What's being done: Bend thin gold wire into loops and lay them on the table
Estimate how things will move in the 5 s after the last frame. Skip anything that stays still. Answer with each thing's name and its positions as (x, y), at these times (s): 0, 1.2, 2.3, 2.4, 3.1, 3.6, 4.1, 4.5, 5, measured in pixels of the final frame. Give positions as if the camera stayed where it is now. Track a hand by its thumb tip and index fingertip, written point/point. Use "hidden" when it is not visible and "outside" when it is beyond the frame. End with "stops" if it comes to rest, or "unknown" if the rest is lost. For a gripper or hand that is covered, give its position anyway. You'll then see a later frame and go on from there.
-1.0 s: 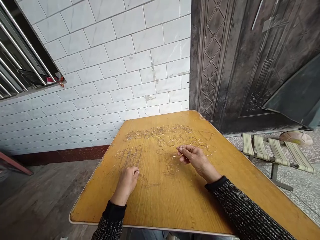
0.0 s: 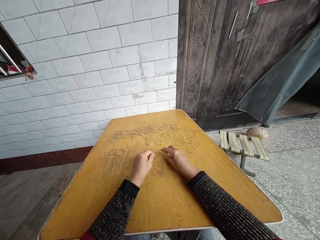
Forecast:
thin gold wire piece: (158, 154) (162, 156) (157, 155) (157, 155) (150, 153) (154, 155) (152, 154) (153, 152) (151, 149)
left hand: (154, 154)/(155, 157) (162, 159)/(162, 165) (151, 151)/(150, 153) (149, 150)/(149, 152) (148, 150)/(148, 150) (153, 153)/(154, 154) (149, 150)/(150, 152) (153, 152)/(153, 150) (149, 148)/(150, 144)
right hand: (168, 156)/(162, 152) (166, 151)/(166, 155) (160, 151)/(163, 154) (161, 150)/(165, 152) (170, 143)/(166, 152) (157, 161)/(153, 163) (155, 157)/(153, 160) (157, 157)/(153, 160) (157, 160)/(154, 163)

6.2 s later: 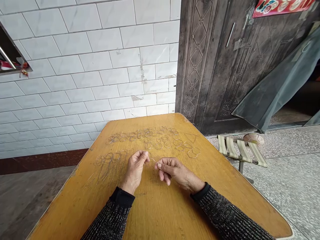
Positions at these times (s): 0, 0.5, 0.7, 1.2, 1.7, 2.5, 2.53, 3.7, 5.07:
thin gold wire piece: (151, 159) (156, 161) (157, 159) (151, 164) (151, 162) (148, 161) (148, 161) (154, 161) (130, 157)
left hand: (147, 152)/(147, 156) (156, 158)/(161, 157) (158, 158)/(161, 160) (152, 155)/(151, 158) (147, 152)/(147, 154) (140, 150)/(139, 150) (140, 150)/(139, 150) (153, 156)/(154, 153) (124, 171)/(124, 178)
right hand: (157, 163)/(157, 170) (160, 157)/(158, 165) (159, 158)/(159, 169) (155, 164)/(153, 168) (153, 166)/(153, 171) (153, 168)/(152, 174) (153, 168)/(152, 174) (155, 163)/(154, 169) (160, 164)/(160, 169)

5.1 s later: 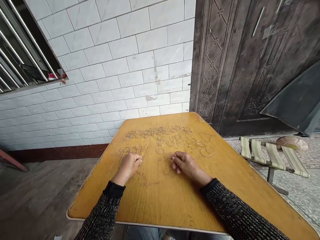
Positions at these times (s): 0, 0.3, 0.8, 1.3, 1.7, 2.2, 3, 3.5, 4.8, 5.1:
thin gold wire piece: (161, 152) (161, 152) (161, 152) (161, 152) (169, 151) (170, 154) (170, 156) (164, 155) (169, 153) (164, 152)
right hand: (172, 158)/(172, 163) (172, 158)/(172, 163) (173, 157)/(173, 162) (177, 155)/(175, 160) (178, 151)/(178, 158) (176, 148)/(178, 155) (170, 156)/(172, 157) (172, 160)/(175, 162) (172, 158)/(168, 159) (173, 160)/(168, 160)

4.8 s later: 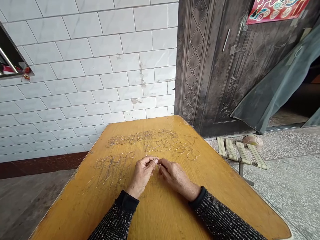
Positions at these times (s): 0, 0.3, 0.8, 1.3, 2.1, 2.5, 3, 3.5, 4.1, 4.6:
thin gold wire piece: (158, 162) (152, 160) (154, 164) (153, 165) (153, 165) (156, 165) (156, 162) (158, 166) (159, 170) (159, 169)
left hand: (158, 161)/(159, 160) (148, 153)/(148, 146) (151, 159)/(155, 157) (150, 159)/(153, 159) (150, 159)/(151, 161) (153, 161)/(153, 163) (151, 160)/(152, 161) (155, 163)/(161, 161) (155, 164)/(161, 166) (156, 165)/(159, 169)
right hand: (160, 166)/(157, 168) (161, 169)/(156, 168) (160, 169)/(159, 172) (158, 169)/(156, 172) (159, 164)/(157, 171) (160, 167)/(159, 174) (157, 167)/(160, 174) (160, 169)/(166, 175) (162, 172)/(166, 176) (162, 172)/(166, 176)

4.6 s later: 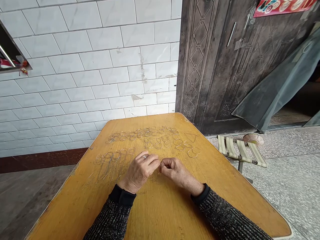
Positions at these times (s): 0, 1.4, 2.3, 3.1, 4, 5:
thin gold wire piece: (159, 166) (153, 165) (157, 158) (152, 155) (149, 154) (167, 169)
left hand: (156, 162)/(159, 165) (150, 158)/(153, 160) (158, 155)/(158, 156) (155, 153)/(153, 154) (141, 147)/(139, 147) (167, 167)/(168, 168)
right hand: (162, 169)/(166, 173) (159, 162)/(158, 169) (158, 159)/(157, 167) (154, 162)/(152, 169) (160, 159)/(159, 164) (167, 152)/(167, 158)

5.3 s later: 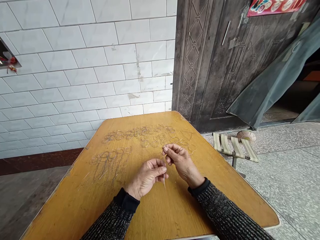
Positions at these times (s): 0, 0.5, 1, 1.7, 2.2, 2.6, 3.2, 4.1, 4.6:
thin gold wire piece: (164, 169) (165, 165) (166, 163) (168, 159) (163, 157) (159, 148) (152, 149) (128, 159) hidden
left hand: (167, 169)/(164, 167) (169, 169)/(166, 168) (169, 169)/(167, 169) (169, 174)/(166, 174) (164, 169)/(162, 171) (169, 168)/(165, 172) (157, 165)/(155, 168) (129, 168)/(127, 167) (145, 156)/(145, 161)
right hand: (164, 148)/(164, 152) (165, 146)/(166, 152) (167, 145)/(168, 150) (172, 143)/(170, 147) (162, 148)/(162, 157) (160, 152)/(161, 159) (160, 152)/(160, 158) (161, 153)/(161, 159) (158, 161)/(159, 166)

